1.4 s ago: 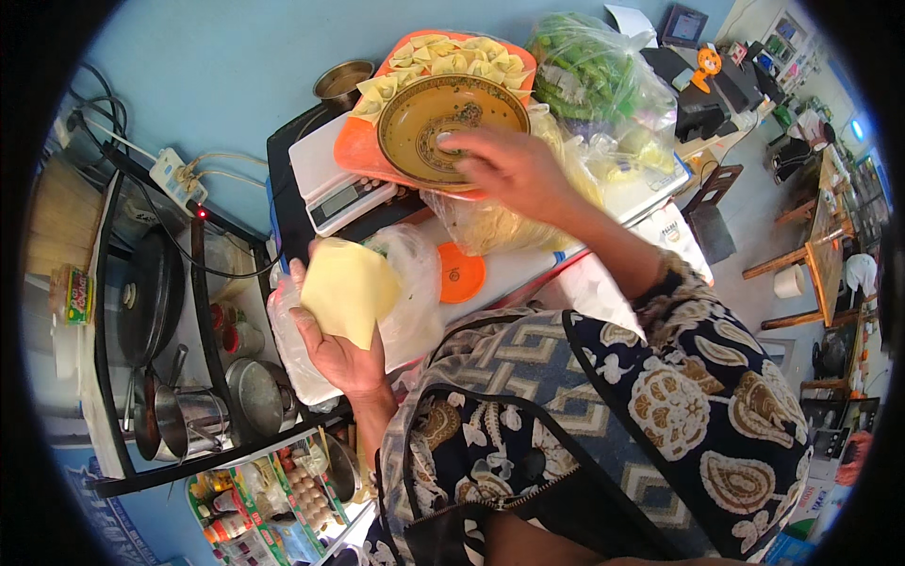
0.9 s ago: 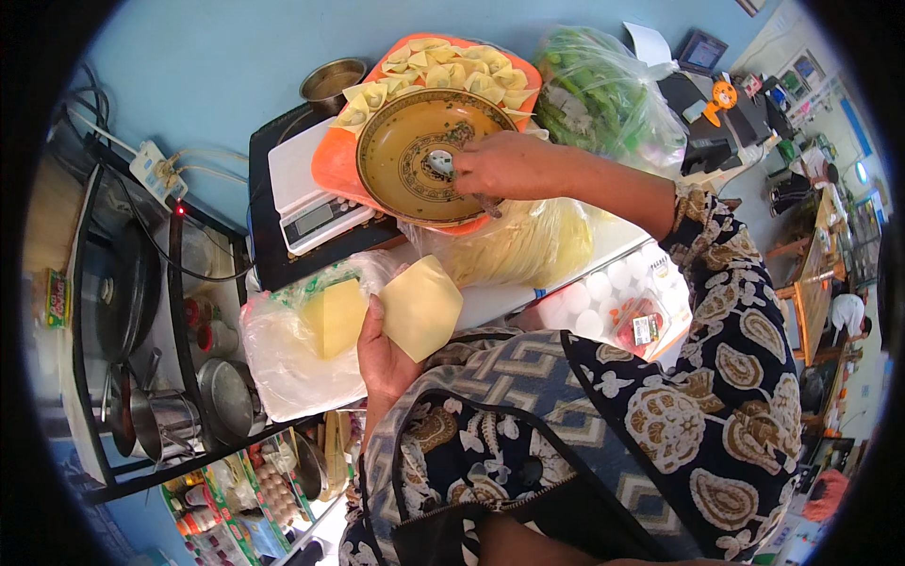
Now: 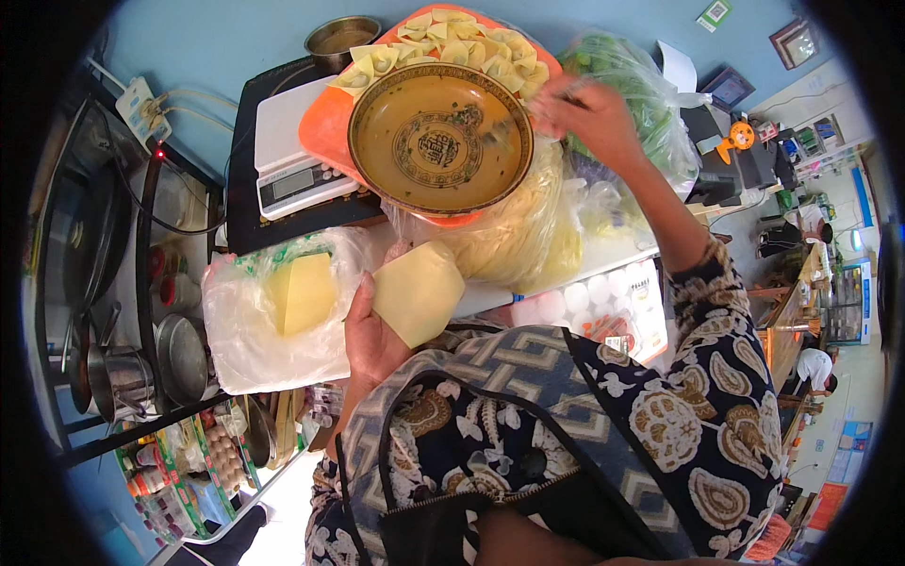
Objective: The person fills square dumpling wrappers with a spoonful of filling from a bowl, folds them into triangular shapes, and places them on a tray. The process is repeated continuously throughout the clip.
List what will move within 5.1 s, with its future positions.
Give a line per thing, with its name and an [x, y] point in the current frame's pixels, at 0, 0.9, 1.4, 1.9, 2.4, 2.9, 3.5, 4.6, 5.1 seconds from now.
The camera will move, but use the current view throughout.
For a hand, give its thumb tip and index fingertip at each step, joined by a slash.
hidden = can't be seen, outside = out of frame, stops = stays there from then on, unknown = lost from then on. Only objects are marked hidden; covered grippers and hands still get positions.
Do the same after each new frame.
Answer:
pale yellow dumpling wrapper: [417, 293] [409, 280] [423, 269] [425, 263] [421, 263] [421, 264] [429, 264] [358, 309] [314, 302]
metal spoon: [520, 116] [509, 150] [501, 187] [458, 260] [470, 226] [469, 194] [476, 255] [393, 314] [446, 201]
left hand: [366, 274]/[408, 248] [361, 268]/[402, 239] [372, 255]/[415, 228] [372, 247]/[415, 218] [367, 250]/[419, 224] [369, 248]/[419, 223] [370, 246]/[426, 220] [309, 283]/[361, 264] [261, 295]/[294, 262]
right hand: [536, 106]/[533, 105] [532, 160]/[522, 146] [524, 209]/[518, 194] [502, 252]/[489, 243] [498, 231]/[494, 220] [494, 198]/[488, 186] [514, 270]/[505, 258] [483, 314]/[464, 314] [492, 203]/[473, 173]

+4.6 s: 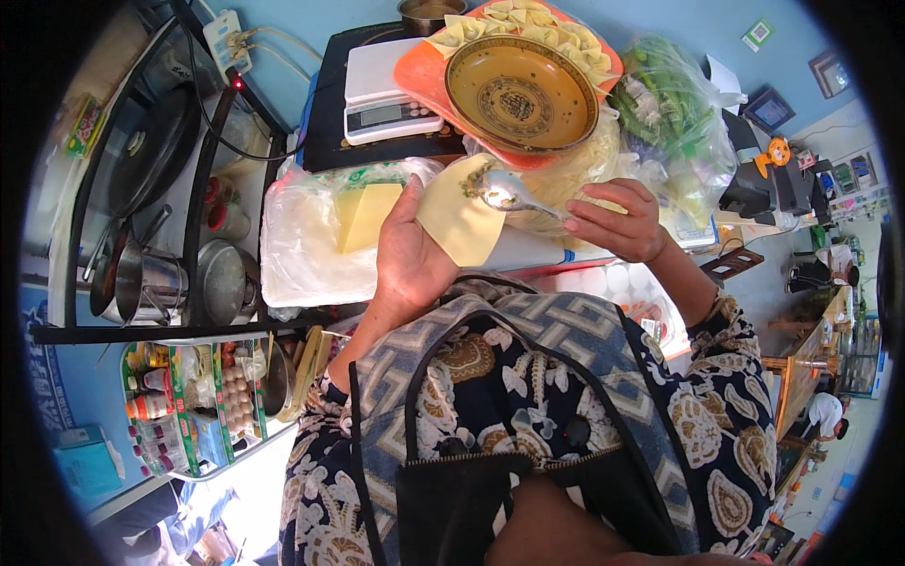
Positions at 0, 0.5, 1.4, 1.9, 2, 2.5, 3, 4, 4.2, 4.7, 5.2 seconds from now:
pale yellow dumpling wrapper: [461, 211] [418, 196] [402, 260] [386, 262] [385, 263] [379, 262] [352, 260] [363, 263] stops
metal spoon: [520, 200] [565, 118] [542, 121] stops
left hand: [413, 179]/[471, 167] [359, 183]/[404, 154] [362, 240]/[399, 215] [355, 241]/[388, 218] [353, 241]/[387, 219] [358, 247]/[378, 221] [338, 251]/[341, 226] [355, 247]/[366, 224] [359, 250]/[365, 225] [363, 249]/[359, 224] [347, 249]/[364, 226]
right hand: [584, 228]/[571, 222] [589, 138]/[578, 107] [424, 246]/[416, 234] [410, 278]/[396, 251] [414, 275]/[398, 249] [413, 247]/[418, 218] [385, 261]/[385, 253] [413, 262]/[383, 254] [507, 243]/[497, 209] [507, 252]/[485, 213] [452, 282]/[401, 261]

